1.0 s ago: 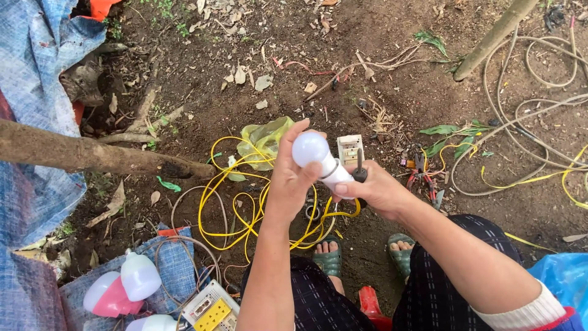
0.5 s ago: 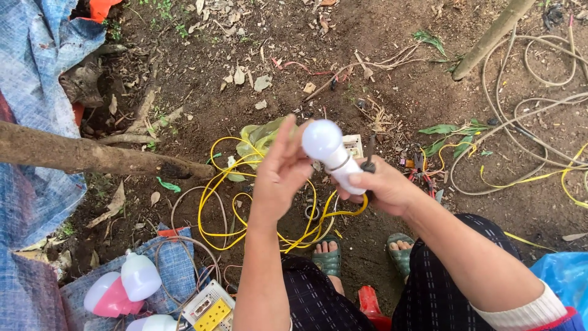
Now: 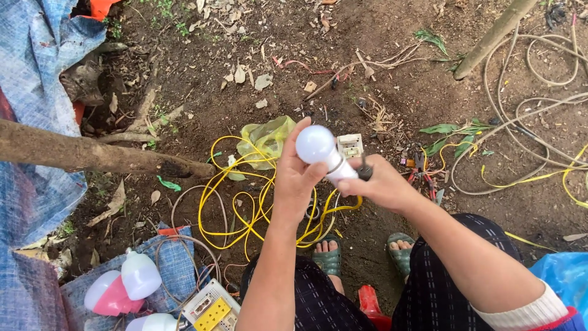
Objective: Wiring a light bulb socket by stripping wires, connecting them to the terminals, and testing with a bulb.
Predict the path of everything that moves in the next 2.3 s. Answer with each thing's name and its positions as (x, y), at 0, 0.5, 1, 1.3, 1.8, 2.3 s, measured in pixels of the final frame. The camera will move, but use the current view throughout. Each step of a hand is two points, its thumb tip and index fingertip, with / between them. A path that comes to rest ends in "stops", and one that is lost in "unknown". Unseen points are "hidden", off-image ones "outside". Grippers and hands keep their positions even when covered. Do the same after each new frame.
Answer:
white light bulb: (316, 146) (310, 153) (400, 83) (520, 33) (530, 32) (408, 60)
white bulb socket: (342, 173) (329, 187) (382, 135) (471, 86) (471, 81) (391, 112)
black-handled screwdriver: (365, 171) (345, 183) (387, 163) (455, 124) (455, 121) (404, 141)
yellow electrical cable: (253, 200) (253, 201) (255, 201) (258, 200) (258, 195) (259, 190)
left hand: (328, 162)/(309, 118) (329, 156)/(310, 138) (363, 192)/(342, 144) (314, 203)/(318, 199) (285, 193)/(284, 199) (289, 185)/(288, 189)
right hand: (338, 183)/(336, 182) (325, 197)/(325, 193) (386, 128)/(378, 133) (498, 73)/(457, 77) (500, 65)/(453, 75) (391, 107)/(388, 111)

